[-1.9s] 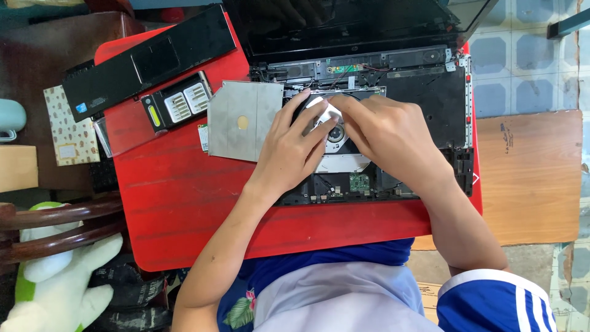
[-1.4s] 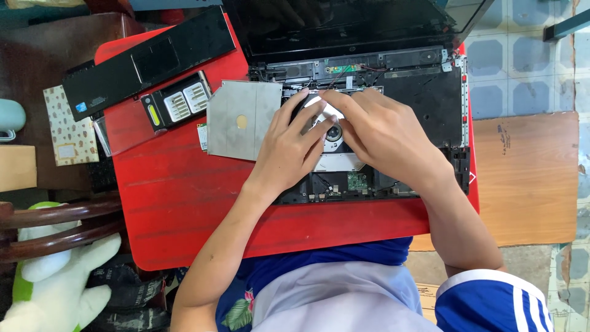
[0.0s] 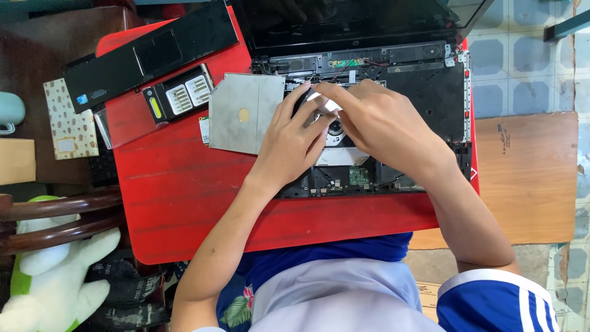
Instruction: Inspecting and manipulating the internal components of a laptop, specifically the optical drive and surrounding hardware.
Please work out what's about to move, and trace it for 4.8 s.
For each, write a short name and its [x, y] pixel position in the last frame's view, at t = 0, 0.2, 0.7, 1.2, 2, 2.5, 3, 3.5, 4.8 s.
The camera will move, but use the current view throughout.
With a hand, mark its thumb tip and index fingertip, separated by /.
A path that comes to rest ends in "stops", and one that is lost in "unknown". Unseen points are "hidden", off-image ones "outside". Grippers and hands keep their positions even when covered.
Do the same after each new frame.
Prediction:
right hand: [345, 112]/[320, 90] [350, 115]/[322, 94] [341, 106]/[330, 100] [340, 107]/[318, 97] [349, 117]/[324, 97] [340, 103]/[331, 94] [343, 109]/[328, 93] stops

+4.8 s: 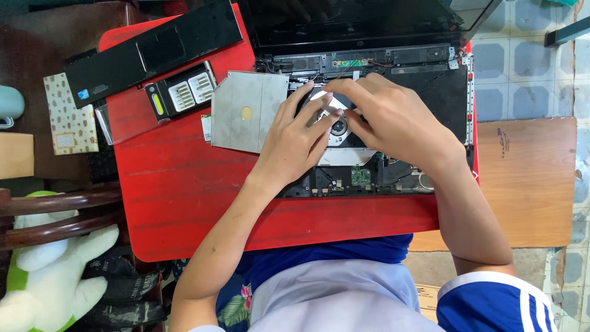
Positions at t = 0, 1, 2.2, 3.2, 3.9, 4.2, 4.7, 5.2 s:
right hand: [351, 112]/[330, 90] [354, 112]/[332, 90] [344, 109]/[350, 101] [353, 111]/[340, 87] [339, 115]/[343, 92] [351, 102]/[348, 92] [345, 107]/[349, 95] [339, 111]/[351, 95]

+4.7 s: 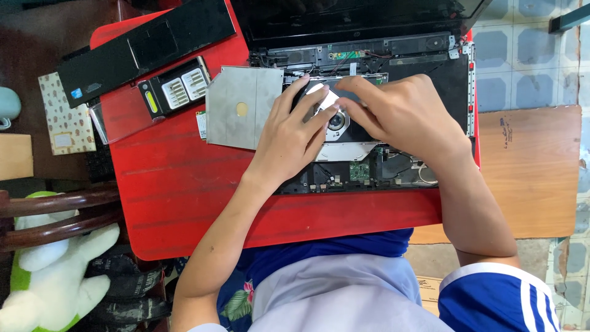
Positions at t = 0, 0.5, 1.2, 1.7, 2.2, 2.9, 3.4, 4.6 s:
right hand: [342, 101]/[346, 89] [336, 105]/[348, 88] [347, 97]/[348, 93] [339, 108]/[350, 90] [345, 104]/[347, 94] [352, 111]/[351, 99] [343, 106]/[353, 97] [378, 61]/[382, 72]

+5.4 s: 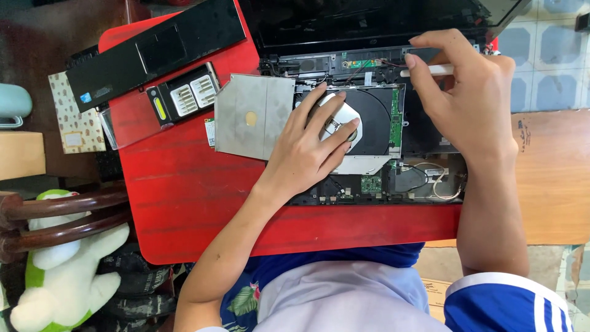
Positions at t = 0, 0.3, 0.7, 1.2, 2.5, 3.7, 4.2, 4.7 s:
small white screwdriver: [437, 70] [435, 68] [426, 69] [426, 69] [430, 75] [411, 95] stops
right hand: [411, 56]/[415, 46] [410, 58]/[413, 45] [404, 61]/[406, 42] [405, 63]/[406, 42] [409, 65]/[407, 50] [393, 94]/[386, 78] [400, 87]/[391, 75] [399, 89]/[391, 76]

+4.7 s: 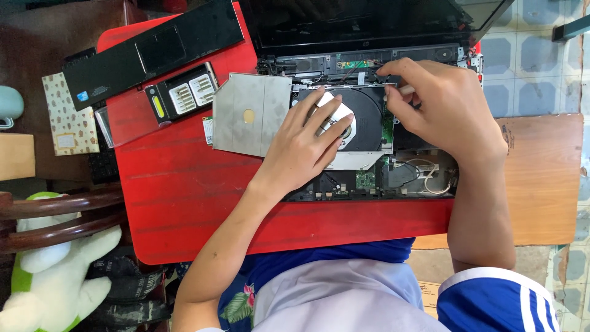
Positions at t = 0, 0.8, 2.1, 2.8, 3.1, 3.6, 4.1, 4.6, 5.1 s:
left hand: [339, 135]/[350, 118] [339, 135]/[350, 118] [338, 135]/[350, 118] [339, 135]/[350, 118] [339, 135]/[350, 118] [339, 135]/[350, 118] [338, 135]/[350, 118] [332, 124]/[337, 109] [275, 136]/[239, 60]

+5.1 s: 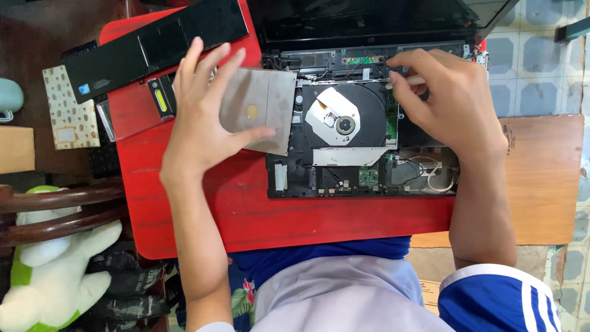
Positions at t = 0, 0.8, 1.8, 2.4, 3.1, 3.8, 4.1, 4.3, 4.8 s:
silver optical drive cover plate: [254, 111] [248, 103] [312, 105] [348, 101] [338, 95] [349, 119] [348, 124] [348, 127] [345, 128]
small white screwdriver: [415, 80] [424, 73] [382, 102] [436, 82] [424, 77] [422, 89] [421, 94] [426, 97] [431, 79]
left hand: [278, 132]/[243, 53] [256, 102]/[225, 43] [349, 157]/[349, 150] [339, 180]/[314, 86] [326, 155]/[321, 111] [318, 137]/[308, 130] [317, 136]/[313, 126] [316, 138]/[310, 129] [314, 141]/[309, 134]
right hand: [396, 73]/[393, 65] [401, 67]/[399, 62] [356, 106]/[358, 124] [406, 88]/[414, 111] [399, 86]/[389, 89] [394, 103]/[402, 108] [393, 110]/[407, 115] [397, 108]/[403, 116] [404, 88]/[408, 92]

